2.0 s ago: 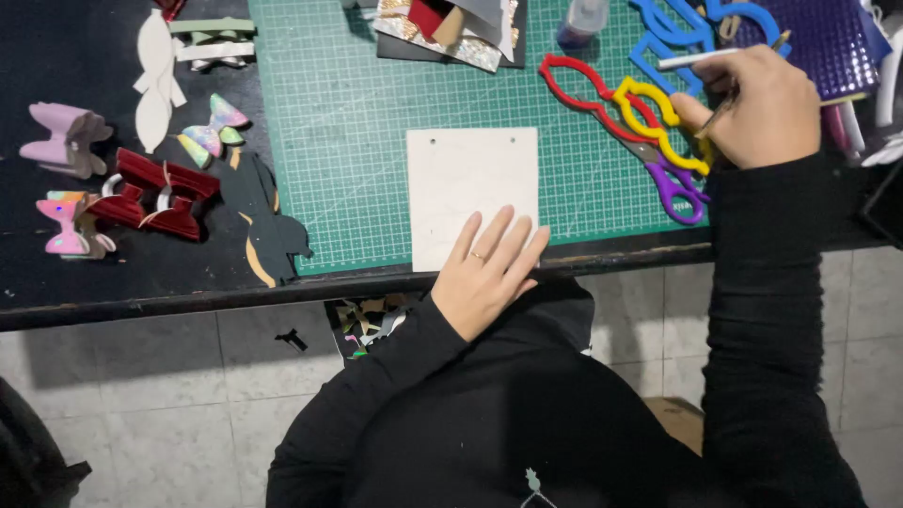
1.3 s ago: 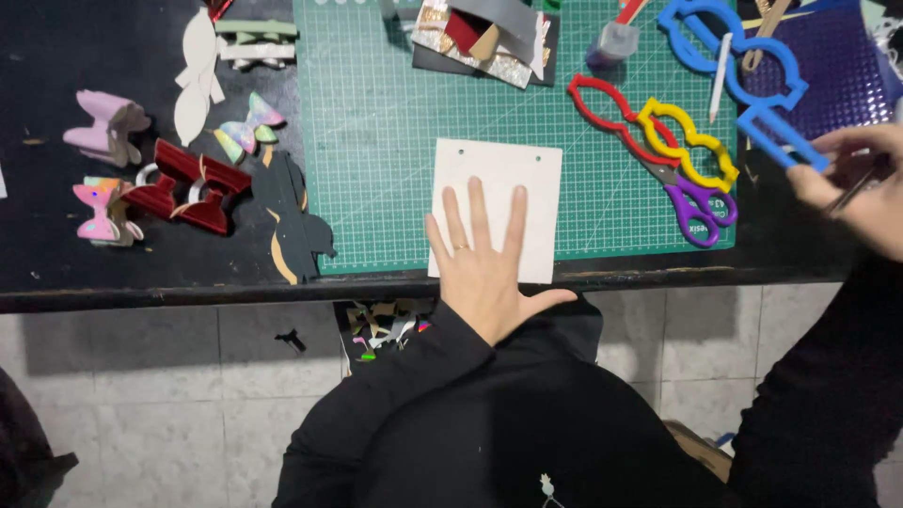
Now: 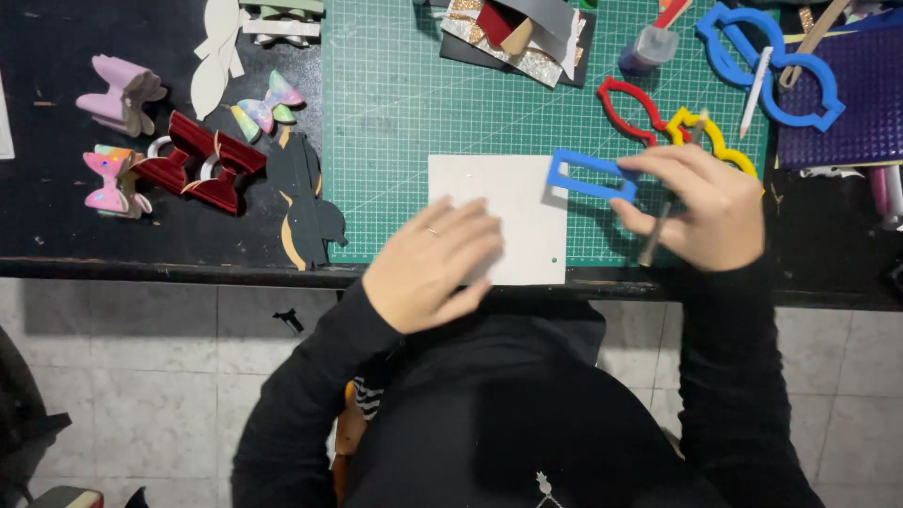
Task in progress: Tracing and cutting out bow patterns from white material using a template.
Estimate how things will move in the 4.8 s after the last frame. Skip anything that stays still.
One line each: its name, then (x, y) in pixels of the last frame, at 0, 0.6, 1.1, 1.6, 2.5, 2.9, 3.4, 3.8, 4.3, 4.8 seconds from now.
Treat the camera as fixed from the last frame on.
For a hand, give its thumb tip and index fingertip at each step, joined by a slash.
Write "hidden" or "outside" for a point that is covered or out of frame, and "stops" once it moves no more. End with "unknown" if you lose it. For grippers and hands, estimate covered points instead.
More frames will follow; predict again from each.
blue rectangular template: (593, 176) (504, 159) (506, 160) (507, 159) (514, 164) (512, 163) (496, 171) (512, 164) (512, 156) (545, 248)
dark gold pencil: (662, 219) (576, 154) (579, 151) (579, 151) (620, 149) (604, 165) (545, 163) (586, 142) (615, 155) (605, 250)
left hand: (479, 287)/(495, 240) (499, 188)/(476, 134) (495, 183)/(474, 135) (500, 178)/(490, 141) (505, 182)/(496, 157) (504, 181)/(495, 157) (500, 176)/(495, 159) (505, 181)/(496, 155) (504, 178)/(496, 150) (536, 264)/(532, 221)
right hand: (613, 198)/(629, 158) (526, 177)/(533, 139) (529, 181)/(533, 142) (529, 179)/(533, 141) (567, 149)/(589, 135) (556, 156)/(579, 149) (495, 165)/(510, 148) (537, 158)/(556, 149) (548, 156)/(562, 146) (555, 284)/(562, 227)

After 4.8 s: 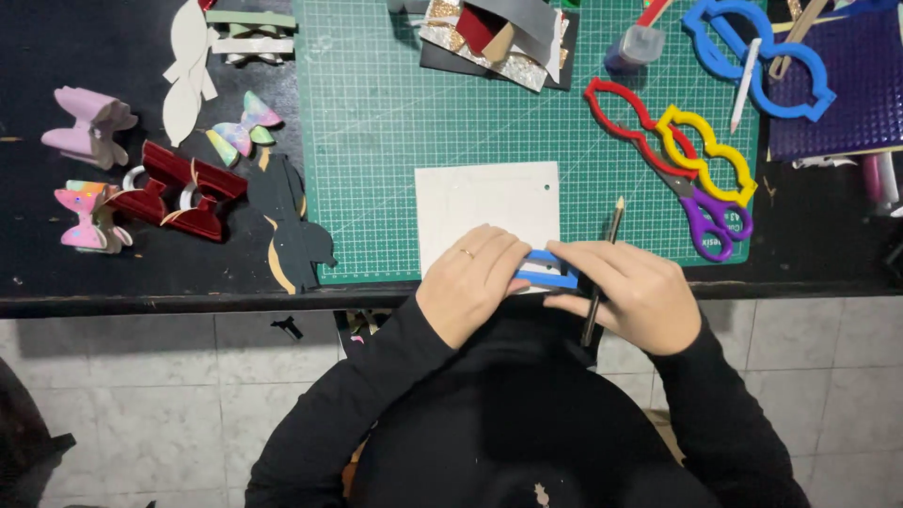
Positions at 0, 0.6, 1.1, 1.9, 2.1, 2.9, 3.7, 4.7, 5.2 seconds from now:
white sheet with two holes: (488, 227) (478, 229) (499, 225) (503, 224) (506, 229) stops
blue rectangular template: (540, 270) (621, 233) (607, 196) (523, 160) (524, 156) (519, 156) (518, 162) (517, 164) (520, 171)
dark gold pencil: (602, 271) (692, 249) (676, 217) (608, 164) (608, 159) (602, 157) (646, 165) (560, 173) (601, 181)
left hand: (531, 286)/(525, 242) (425, 321)/(443, 204) (469, 301)/(460, 251) (495, 211)/(472, 165) (506, 184)/(490, 127) (509, 184)/(503, 150) (511, 185)/(502, 155) stops
right hand: (552, 305)/(557, 247) (617, 254)/(644, 210) (605, 218)/(632, 173) (541, 194)/(557, 145) (547, 189)/(560, 148) (544, 191)/(557, 153) (595, 162)/(621, 156) (518, 172)/(537, 162) (560, 181)/(581, 169)

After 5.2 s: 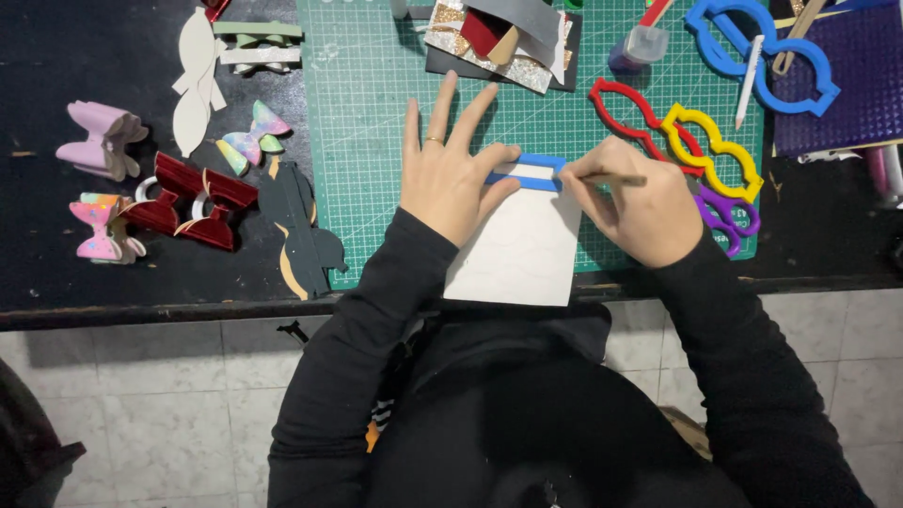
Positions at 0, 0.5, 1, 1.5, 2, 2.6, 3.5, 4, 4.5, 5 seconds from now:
white sheet with two holes: (511, 236) (508, 228) (504, 227) (515, 231) (515, 231) (515, 231) (491, 240) (512, 232) (540, 197) (557, 202)
blue rectangular template: (525, 171) (550, 213) (618, 205) (736, 143) stops
dark gold pencil: (605, 178) (631, 218) (691, 220) (827, 147) (772, 194) stops
purple-handled scissors: (710, 202) (710, 202) (710, 202) (710, 202) (717, 204) (733, 227) (563, 211) (648, 216) (679, 311) (559, 322)
left hand: (517, 187)/(509, 160) (518, 231)/(519, 187) (523, 305)/(510, 251) (435, 319)/(429, 296) (450, 351)/(444, 320) (469, 309)/(493, 297) (489, 303)/(492, 297) (486, 288)/(496, 261) (513, 262)/(506, 216) (533, 265)/(520, 211)
right hand: (565, 181)/(585, 169) (582, 220)/(585, 184) (603, 229)/(626, 184) (772, 136)/(774, 117) (733, 240)/(744, 212) (746, 260)/(767, 210) (547, 247)/(574, 198) (591, 245)/(620, 216) (613, 319)/(644, 298) (542, 396)/(539, 333)

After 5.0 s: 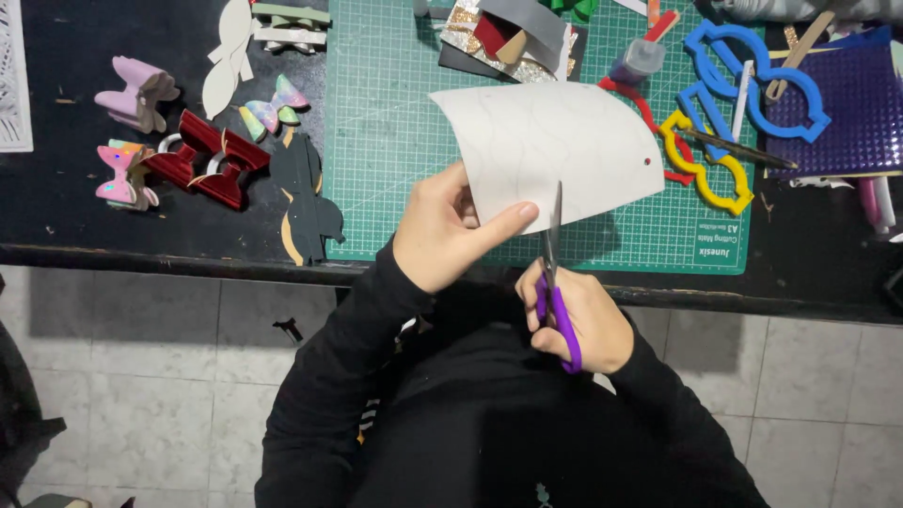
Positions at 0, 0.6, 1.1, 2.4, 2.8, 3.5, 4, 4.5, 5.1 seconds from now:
white sheet with two holes: (550, 152) (539, 150) (538, 150) (532, 137) (527, 132) (528, 134) (529, 135) (527, 139) (531, 145)
left hand: (527, 212)/(520, 171) (524, 215)/(507, 180) (525, 216)/(508, 181) (525, 217)/(502, 172) (525, 221)/(507, 182) (525, 221)/(506, 179) (520, 218)/(498, 179) (520, 220)/(499, 177) (520, 220)/(495, 169)
right hand: (530, 345)/(534, 305) (519, 336)/(527, 295) (514, 327)/(534, 300) (517, 321)/(530, 300) (528, 324)/(515, 297) (533, 326)/(523, 303) (526, 327)/(527, 306) (531, 325)/(531, 303) (530, 331)/(543, 310)

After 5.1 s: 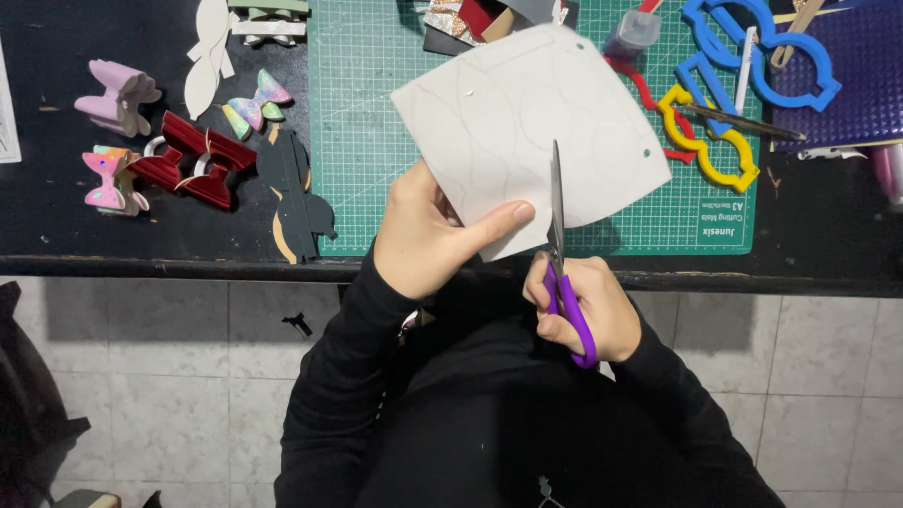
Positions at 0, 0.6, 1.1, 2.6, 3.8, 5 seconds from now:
white sheet with two holes: (532, 137) (535, 142) (542, 150) (563, 170) (572, 175) (571, 183)
purple-handled scissors: (557, 264) (559, 263) (566, 267) (575, 265) (583, 262) (588, 267)
left hand: (522, 215)/(497, 163) (525, 219)/(502, 167) (526, 225)/(502, 173) (541, 226)/(514, 142) (546, 221)/(527, 121) (545, 233)/(528, 114)
right hand: (535, 329)/(551, 306) (544, 326)/(553, 303) (544, 333)/(563, 307) (581, 335)/(575, 308) (587, 330)/(588, 302) (595, 340)/(609, 310)

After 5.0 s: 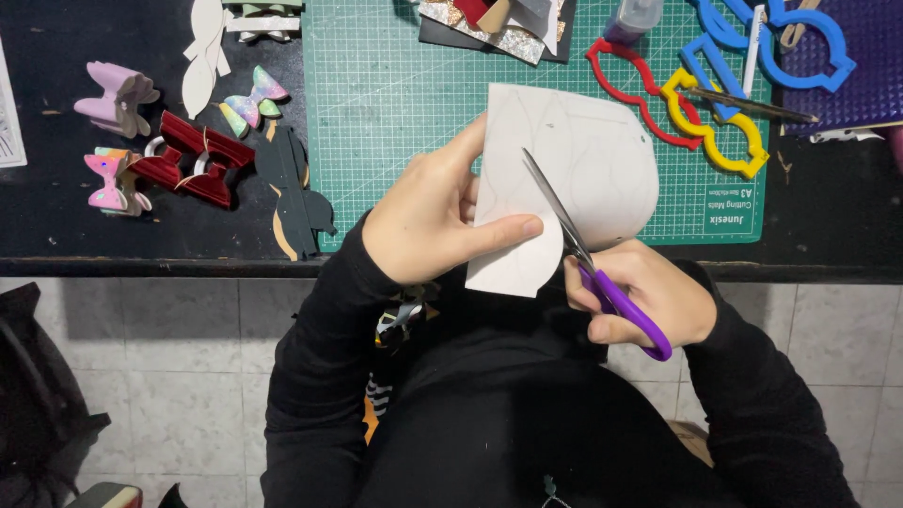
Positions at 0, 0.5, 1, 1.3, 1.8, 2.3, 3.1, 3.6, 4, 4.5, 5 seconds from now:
white sheet with two holes: (562, 178) (570, 173) (564, 178) (564, 176) (562, 170) (574, 160) (583, 160) (596, 164) (593, 164) (593, 172) (595, 183)
purple-handled scissors: (586, 264) (568, 263) (565, 265) (564, 266) (563, 263) (571, 250) (580, 238) (585, 241) (585, 242) (579, 242) (582, 249)
left hand: (536, 231)/(515, 109) (538, 200)/(543, 185) (534, 211)/(539, 204) (533, 211)/(535, 205) (531, 209)/(537, 202) (546, 190)/(553, 177) (547, 199)/(559, 208) (555, 199)/(567, 207) (550, 204)/(564, 208) (548, 198)/(558, 193) (557, 207)/(565, 207)
right hand: (591, 339)/(610, 307) (547, 322)/(559, 301) (548, 326)/(527, 300) (545, 326)/(539, 310) (538, 322)/(537, 298) (544, 320)/(531, 307) (551, 319)/(517, 272) (564, 322)/(519, 253) (569, 323)/(523, 258) (547, 318)/(533, 278) (570, 318)/(535, 286)

